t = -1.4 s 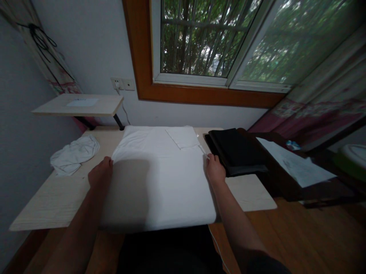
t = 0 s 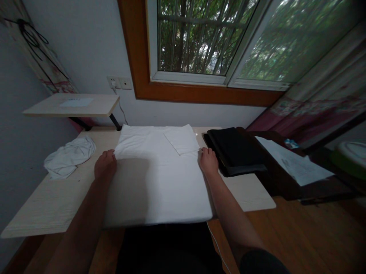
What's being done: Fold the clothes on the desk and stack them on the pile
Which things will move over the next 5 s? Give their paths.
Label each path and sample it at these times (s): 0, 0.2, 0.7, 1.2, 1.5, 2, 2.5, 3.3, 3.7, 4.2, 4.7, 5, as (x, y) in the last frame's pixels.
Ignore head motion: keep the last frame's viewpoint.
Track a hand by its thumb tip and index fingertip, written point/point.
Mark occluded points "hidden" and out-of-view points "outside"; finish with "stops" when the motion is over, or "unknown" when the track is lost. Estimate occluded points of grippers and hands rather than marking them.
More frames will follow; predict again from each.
white T-shirt: (158, 167) (159, 169) (158, 181) (158, 182) (159, 181) (160, 181) (160, 181) (160, 181) (159, 181) (160, 180) stops
left hand: (114, 156)/(114, 151) (113, 159)/(113, 154) (107, 176)/(106, 169) (119, 166)/(121, 160) (142, 153)/(143, 147) (141, 143)/(139, 136) (139, 142)/(136, 135) unknown
right hand: (203, 153)/(203, 151) (204, 156)/(204, 153) (210, 169)/(208, 164) (198, 163)/(198, 156) (174, 156)/(173, 148) (172, 142)/(173, 135) (181, 138)/(182, 132) (191, 144)/(192, 136) (191, 152)/(191, 145) (190, 147)/(191, 140) (190, 144)/(192, 137) (190, 141)/(191, 134)

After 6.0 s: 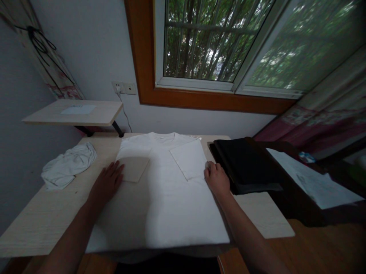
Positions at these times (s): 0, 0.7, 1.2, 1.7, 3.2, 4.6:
white T-shirt: (162, 191) (163, 194) (162, 193) (163, 195) (150, 196) (165, 194)
left hand: (121, 177)/(124, 166) (127, 186)/(133, 175) (135, 184)/(141, 173) (134, 188)/(139, 176) (130, 181)/(135, 171) (156, 187)/(157, 173)
right hand: (209, 169)/(209, 163) (213, 173)/(213, 166) (212, 171)/(216, 171) (213, 173)/(218, 176) (165, 177)/(162, 172) (157, 148)/(153, 148)

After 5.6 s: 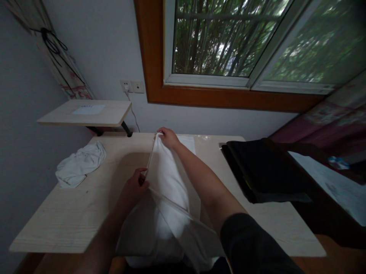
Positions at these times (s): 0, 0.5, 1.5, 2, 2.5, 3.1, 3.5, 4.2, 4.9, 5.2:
white T-shirt: (170, 196) (168, 196) (169, 196) (169, 197) (169, 197) (170, 197) (174, 188) (174, 183) (178, 180) (178, 180)
left hand: (147, 182)/(147, 171) (143, 180)/(143, 171) (143, 180)/(148, 172) (145, 179)/(148, 172) (149, 183)/(154, 177) (147, 180)/(153, 176) (154, 168)/(159, 164) (154, 163)/(156, 159) (161, 153)/(164, 147) (164, 163)/(167, 157)
right hand: (160, 136)/(157, 132) (157, 136)/(155, 133) (170, 149)/(169, 142) (178, 156)/(175, 150) (193, 180)/(190, 173) (194, 174)/(189, 171) (195, 160)/(192, 155) (190, 150)/(187, 145) (199, 149)/(198, 145) (200, 169)/(196, 164)

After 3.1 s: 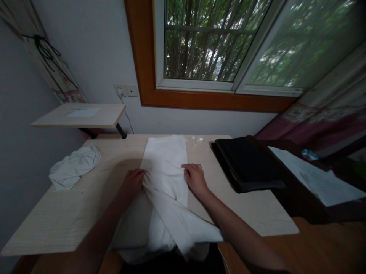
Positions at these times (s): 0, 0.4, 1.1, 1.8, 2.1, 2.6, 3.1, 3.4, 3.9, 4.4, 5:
white T-shirt: (164, 193) (168, 184) (168, 180) (172, 177) (172, 177) (172, 176) (172, 172) (172, 172) (173, 175) (176, 180) (172, 178)
left hand: (142, 178)/(148, 174) (149, 167)/(153, 163) (148, 162)/(150, 158) (155, 152)/(158, 147) (158, 162)/(161, 156) (155, 160)/(160, 153) (156, 152)/(160, 145) (152, 156)/(158, 148) (145, 181)/(153, 176) (160, 182)/(165, 169) (164, 193)/(169, 188)
right hand: (186, 171)/(181, 168) (187, 157)/(184, 154) (183, 149)/(179, 145) (190, 148)/(190, 144) (191, 166)/(188, 161) (191, 163)/(187, 159) (188, 153)/(186, 150) (196, 166)/(194, 157) (218, 176)/(216, 176) (215, 163)/(217, 156) (185, 220)/(185, 197)

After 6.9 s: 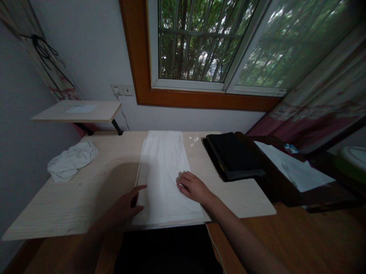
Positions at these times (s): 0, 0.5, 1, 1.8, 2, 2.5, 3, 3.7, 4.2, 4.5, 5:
left hand: (143, 206)/(146, 188) (133, 216)/(139, 210) (134, 200)/(137, 193) (138, 172)/(137, 171) (136, 174)/(136, 171) (139, 191)/(137, 175) (130, 198)/(136, 186) (143, 155)/(141, 153) (137, 153)/(138, 151) (144, 154)/(146, 149) (151, 159)/(150, 150)
right hand: (180, 187)/(178, 186) (180, 198)/(177, 185) (183, 203)/(179, 186) (174, 194)/(170, 184) (174, 201)/(169, 186) (174, 202)/(169, 187) (177, 212)/(170, 195) (172, 183)/(169, 173) (172, 184)/(168, 174) (172, 188)/(168, 176) (172, 187)/(169, 176)

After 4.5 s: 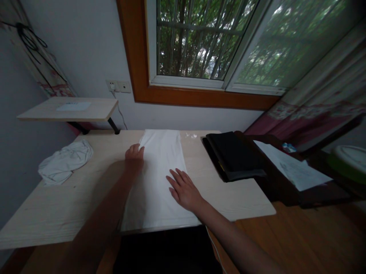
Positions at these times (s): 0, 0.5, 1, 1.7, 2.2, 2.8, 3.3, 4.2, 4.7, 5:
white T-shirt: (160, 170) (161, 171) (161, 171) (162, 177) (162, 180) stops
left hand: (142, 154)/(145, 149) (149, 159)/(148, 150) (146, 162)/(146, 154) (143, 172)/(144, 165) (142, 171)/(142, 162) (138, 148)/(137, 144) (142, 147)/(139, 147) (155, 153)/(157, 146) (151, 156)/(151, 148) (144, 162)/(145, 153)
right hand: (172, 190)/(167, 178) (172, 189)/(168, 177) (180, 161)/(179, 158) (186, 172)/(184, 170) (188, 172)/(184, 165) (172, 175)/(172, 163) (171, 177)/(171, 165) (162, 159)/(165, 149) (178, 150)/(183, 143) (185, 152)/(188, 146)

